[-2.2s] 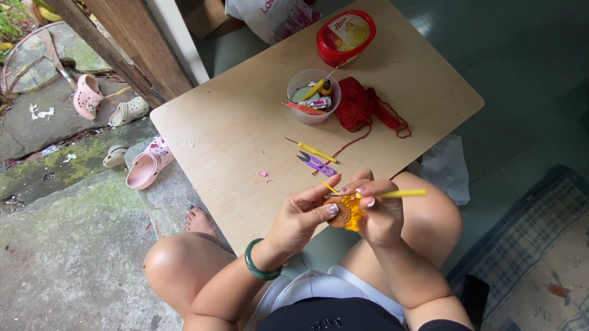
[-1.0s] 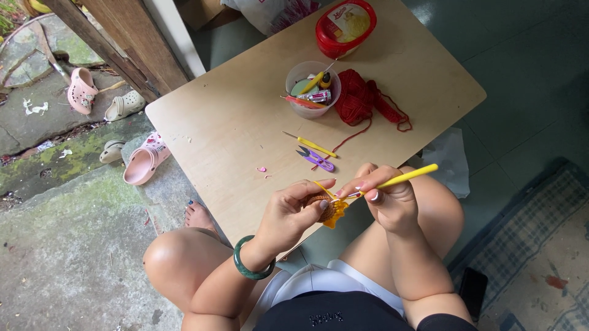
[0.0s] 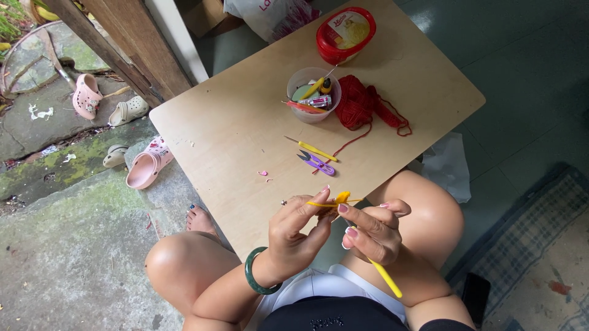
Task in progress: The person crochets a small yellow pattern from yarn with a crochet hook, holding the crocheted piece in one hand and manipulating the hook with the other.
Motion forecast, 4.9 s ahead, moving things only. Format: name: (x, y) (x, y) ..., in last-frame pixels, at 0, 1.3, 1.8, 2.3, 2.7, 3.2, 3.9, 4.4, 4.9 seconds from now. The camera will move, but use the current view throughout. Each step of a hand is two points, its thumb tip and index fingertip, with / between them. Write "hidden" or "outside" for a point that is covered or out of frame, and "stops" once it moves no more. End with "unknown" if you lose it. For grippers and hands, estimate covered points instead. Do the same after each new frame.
yellow-handled crochet hook: (373, 260) (377, 238) (381, 205) (380, 188) (380, 212) (381, 203) (379, 207) (386, 205) (388, 202)
yellow and brown crocheted flower: (337, 204) (327, 190) (325, 188) (324, 200) (321, 211) (331, 208) (327, 207) (319, 208) (314, 213)
left hand: (329, 219)/(329, 191) (315, 199)/(330, 176) (310, 194)/(325, 175) (333, 203)/(330, 195) (333, 213)/(330, 206) (338, 207)/(338, 179) (334, 207)/(325, 170) (329, 206)/(324, 174) (324, 212)/(324, 188)
right hand: (341, 232)/(351, 236) (347, 225)/(349, 219) (357, 209)/(351, 200) (374, 187)/(366, 187) (355, 214)/(349, 208) (362, 205)/(353, 205) (360, 208)/(352, 206) (366, 206)/(360, 205) (368, 207)/(363, 207)

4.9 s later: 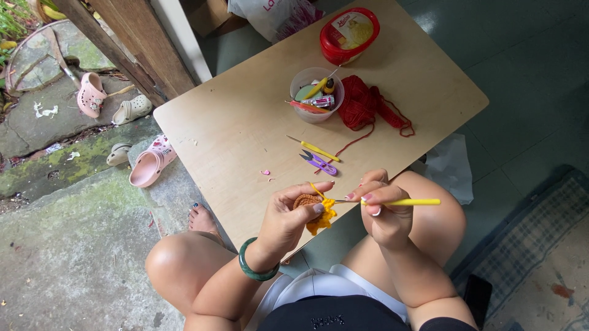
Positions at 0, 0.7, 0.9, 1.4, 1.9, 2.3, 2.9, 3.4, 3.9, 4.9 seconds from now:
yellow-handled crochet hook: (388, 202) (381, 208) (384, 189) (373, 208) (370, 230) (372, 204) (380, 204) (378, 200) (375, 201) (379, 217)
yellow and brown crocheted flower: (315, 212) (333, 213) (344, 209) (324, 217) (330, 217) (319, 209) (310, 217) (308, 215) (325, 223) (316, 226)
left hand: (324, 212)/(325, 187) (338, 213)/(338, 190) (330, 218)/(333, 194) (328, 222)/(326, 187) (329, 208)/(323, 175) (324, 204)/(319, 174) (321, 212)/(320, 181) (317, 212)/(317, 180) (328, 217)/(327, 183) (316, 220)/(318, 175)
right hand: (368, 206)/(363, 207) (361, 211)/(354, 210) (380, 192)/(372, 193) (357, 218)/(351, 217) (345, 223)/(337, 224) (354, 207)/(346, 205) (363, 212)/(356, 209) (365, 209)/(359, 206) (364, 207)/(356, 206) (363, 223)/(354, 217)

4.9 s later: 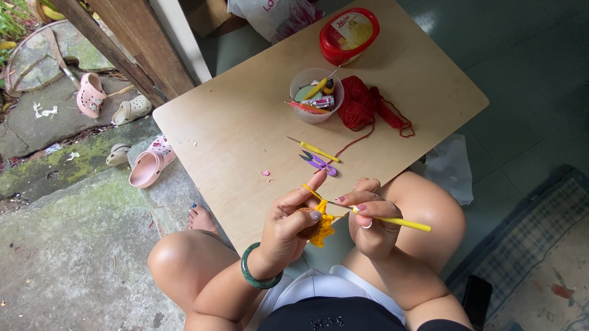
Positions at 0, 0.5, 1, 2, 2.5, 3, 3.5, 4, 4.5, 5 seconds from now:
yellow-handled crochet hook: (379, 217) (373, 204) (369, 247) (370, 222) (379, 211) (364, 231) (382, 199) (380, 202) (391, 198) (381, 201)
yellow and brown crocheted flower: (317, 226) (318, 225) (330, 230) (319, 220) (312, 229) (323, 218) (312, 228) (327, 226) (344, 205) (347, 223)
left hand: (316, 220)/(318, 175) (320, 221)/(320, 176) (342, 222)/(334, 178) (329, 212)/(327, 180) (317, 217)/(324, 181) (325, 207)/(320, 166) (318, 218)/(327, 181) (330, 215)/(337, 189) (342, 218)/(341, 184) (349, 223)/(346, 199)
right hand: (364, 223)/(354, 217) (364, 210)/(354, 208) (341, 233)/(341, 236) (347, 222)/(343, 217) (362, 217)/(356, 213) (335, 222)/(334, 219) (364, 206)/(360, 203) (368, 208)/(360, 204) (382, 204)/(375, 201) (367, 205)/(360, 201)

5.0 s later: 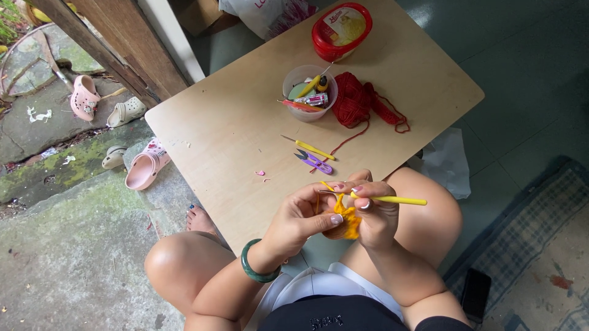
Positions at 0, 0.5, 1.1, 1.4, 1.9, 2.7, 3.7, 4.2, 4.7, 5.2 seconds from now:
yellow-handled crochet hook: (375, 198) (383, 190) (387, 208) (388, 213) (389, 217) (383, 235) (370, 250) (369, 249) (373, 250) (381, 235)
yellow and brown crocheted flower: (342, 222) (313, 211) (308, 213) (310, 215) (312, 217) (315, 218) (327, 218) (334, 217) (334, 232) (320, 232)
left hand: (344, 221)/(341, 197) (326, 207)/(327, 187) (322, 210)/(324, 195) (324, 212)/(325, 195) (325, 212)/(325, 197) (325, 213)/(322, 201) (325, 215)/(327, 200) (332, 220)/(325, 184) (330, 227)/(327, 177) (323, 228)/(316, 174)
right hand: (362, 202)/(355, 199) (368, 198)/(361, 196) (367, 220)/(358, 211) (370, 227)/(360, 214) (371, 230)/(363, 218) (359, 240)/(356, 225) (344, 232)/(349, 234) (344, 230)/(349, 231) (347, 236)/(349, 235) (363, 240)/(358, 229)

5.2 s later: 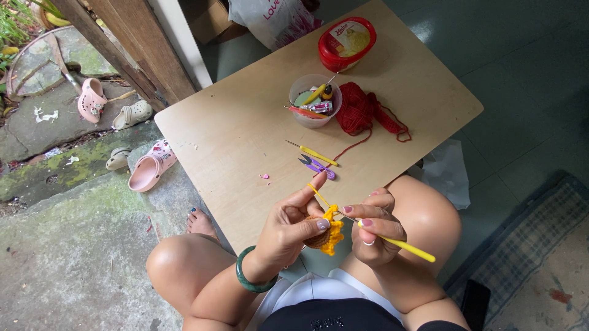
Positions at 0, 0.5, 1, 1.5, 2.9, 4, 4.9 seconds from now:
yellow-handled crochet hook: (385, 237) (388, 209) (382, 194) (371, 194) (371, 198) (361, 200) (367, 197)
yellow and brown crocheted flower: (324, 234) (316, 234) (320, 219) (316, 206) (317, 206) (316, 210) (314, 222)
left hand: (328, 229)/(321, 176) (320, 226)/(324, 180) (321, 214)/(326, 192) (336, 207)/(327, 194) (329, 200)/(320, 173) (329, 208)/(326, 172) (326, 218)/(325, 172)
right hand: (367, 242)/(362, 231) (380, 214)/(368, 214) (381, 197)/(369, 197) (369, 195)/(360, 192) (350, 201)/(345, 202) (344, 203)/(342, 201) (354, 203)/(352, 202)

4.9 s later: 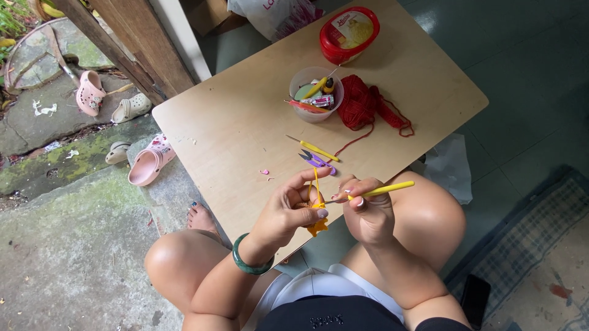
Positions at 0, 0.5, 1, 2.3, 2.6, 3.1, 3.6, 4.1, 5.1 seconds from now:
yellow-handled crochet hook: (368, 194) (372, 199) (374, 204) (377, 197) (379, 200) (371, 185) (363, 199) (372, 177) (377, 182)
yellow and brown crocheted flower: (315, 219) (313, 226) (313, 230) (315, 234) (315, 235) (317, 232) (318, 213) (331, 203) (342, 204)
left hand: (327, 215)/(326, 168) (321, 223)/(330, 178) (321, 226)/(332, 182) (323, 229)/(338, 188) (322, 229)/(338, 190) (327, 228)/(340, 190) (331, 205)/(324, 173) (332, 205)/(329, 162) (340, 210)/(328, 160)
right hand: (356, 200)/(353, 199) (353, 209)/(351, 209) (356, 218)/(352, 216) (364, 214)/(355, 211) (364, 219)/(358, 217) (361, 198)/(353, 200) (342, 202)/(338, 199) (360, 180)/(358, 177) (364, 190)/(360, 185)

